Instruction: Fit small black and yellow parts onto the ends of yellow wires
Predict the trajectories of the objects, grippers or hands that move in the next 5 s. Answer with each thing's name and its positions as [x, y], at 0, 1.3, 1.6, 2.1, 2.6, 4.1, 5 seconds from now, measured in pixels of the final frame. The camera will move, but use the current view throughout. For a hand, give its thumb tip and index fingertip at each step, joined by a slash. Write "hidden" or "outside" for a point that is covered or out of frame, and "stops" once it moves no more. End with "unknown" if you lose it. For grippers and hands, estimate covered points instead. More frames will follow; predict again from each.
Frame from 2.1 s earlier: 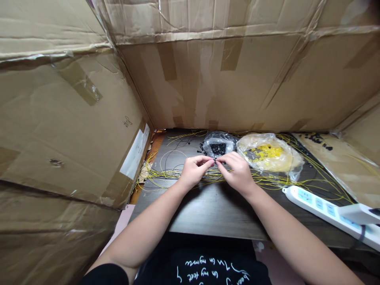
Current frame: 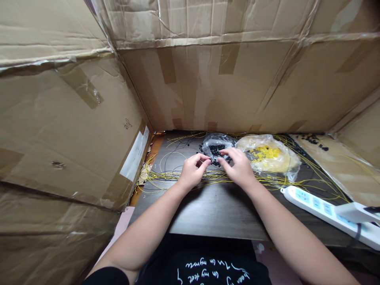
thin yellow and black wire: [209, 161] [211, 159] [208, 158] [212, 160] [212, 160] [217, 165] [216, 165]
small yellow connector: hidden hidden hidden [247, 154] [238, 141] [220, 163] [219, 165]
left hand: [211, 161]/[210, 162] [211, 161]/[212, 158] [209, 160]/[209, 158] [211, 161]/[213, 158] [213, 162]/[215, 158] [218, 166]/[217, 163] [218, 166]/[215, 163]
right hand: [222, 158]/[221, 154] [244, 155]/[245, 153] [246, 154]/[244, 152] [248, 155]/[247, 154] [240, 145]/[238, 140] [223, 167]/[221, 163] [221, 167]/[218, 165]

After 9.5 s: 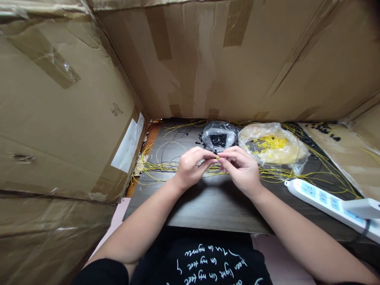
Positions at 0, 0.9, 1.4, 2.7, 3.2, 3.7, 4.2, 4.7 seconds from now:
small yellow connector: [218, 158] [219, 158] [221, 159] [221, 158] [221, 159] [221, 157] [212, 147] [212, 149]
left hand: [217, 162]/[216, 159] [218, 163]/[218, 160] [220, 164]/[219, 161] [220, 163]/[218, 161] [221, 164]/[218, 162] [219, 163]/[220, 160] [213, 152]/[212, 146] [214, 152]/[211, 148]
right hand: [222, 162]/[218, 157] [222, 160]/[220, 159] [225, 162]/[223, 158] [224, 160]/[222, 158] [225, 161]/[223, 158] [223, 160]/[220, 156] [213, 160]/[210, 164] [210, 164]/[210, 170]

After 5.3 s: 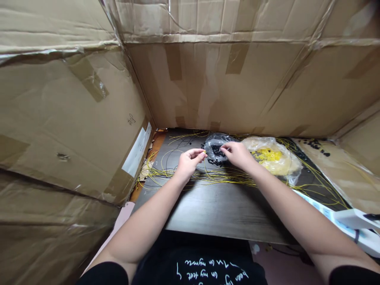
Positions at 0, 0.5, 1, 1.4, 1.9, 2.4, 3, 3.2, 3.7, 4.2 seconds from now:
thin yellow and black wire: [204, 157] [202, 155] [202, 154] [202, 154] [202, 154] [202, 153] [209, 157] [212, 161] stops
small yellow connector: [205, 152] [203, 152] [203, 151] [203, 152] [202, 150] [203, 150] [210, 154] [213, 158] stops
small black cap: hidden hidden hidden hidden hidden [215, 148] [212, 154] [216, 158] stops
left hand: [206, 154]/[205, 151] [205, 153]/[203, 151] [205, 153]/[203, 152] [205, 154]/[204, 151] [204, 153]/[203, 150] [204, 153]/[203, 150] [210, 158]/[209, 155] [214, 162]/[213, 158] stops
right hand: [221, 150]/[220, 151] [216, 150]/[214, 148] [214, 149]/[213, 147] [212, 149]/[212, 148] [216, 147]/[213, 145] [217, 149]/[213, 148] [214, 156]/[212, 153] [216, 159]/[215, 158] [218, 161]/[215, 160] [216, 161]/[213, 161]

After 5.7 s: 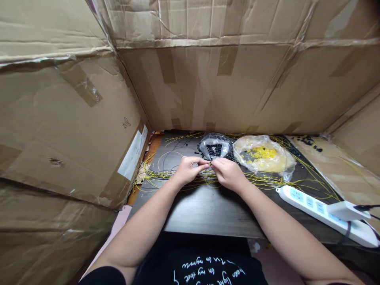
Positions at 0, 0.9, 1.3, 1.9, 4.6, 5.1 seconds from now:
left hand: [209, 166]/[210, 164] [210, 165]/[210, 163] [210, 166]/[211, 164] [210, 164]/[209, 161] [204, 164]/[206, 160] [203, 161]/[205, 160]

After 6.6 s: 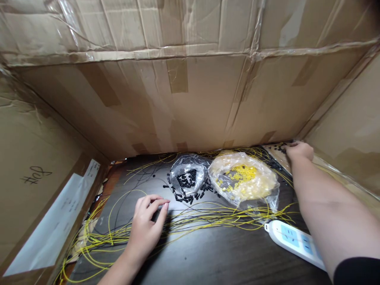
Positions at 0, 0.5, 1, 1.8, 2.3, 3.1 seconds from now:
left hand: [166, 207]/[169, 205] [169, 214]/[173, 213] outside outside outside outside

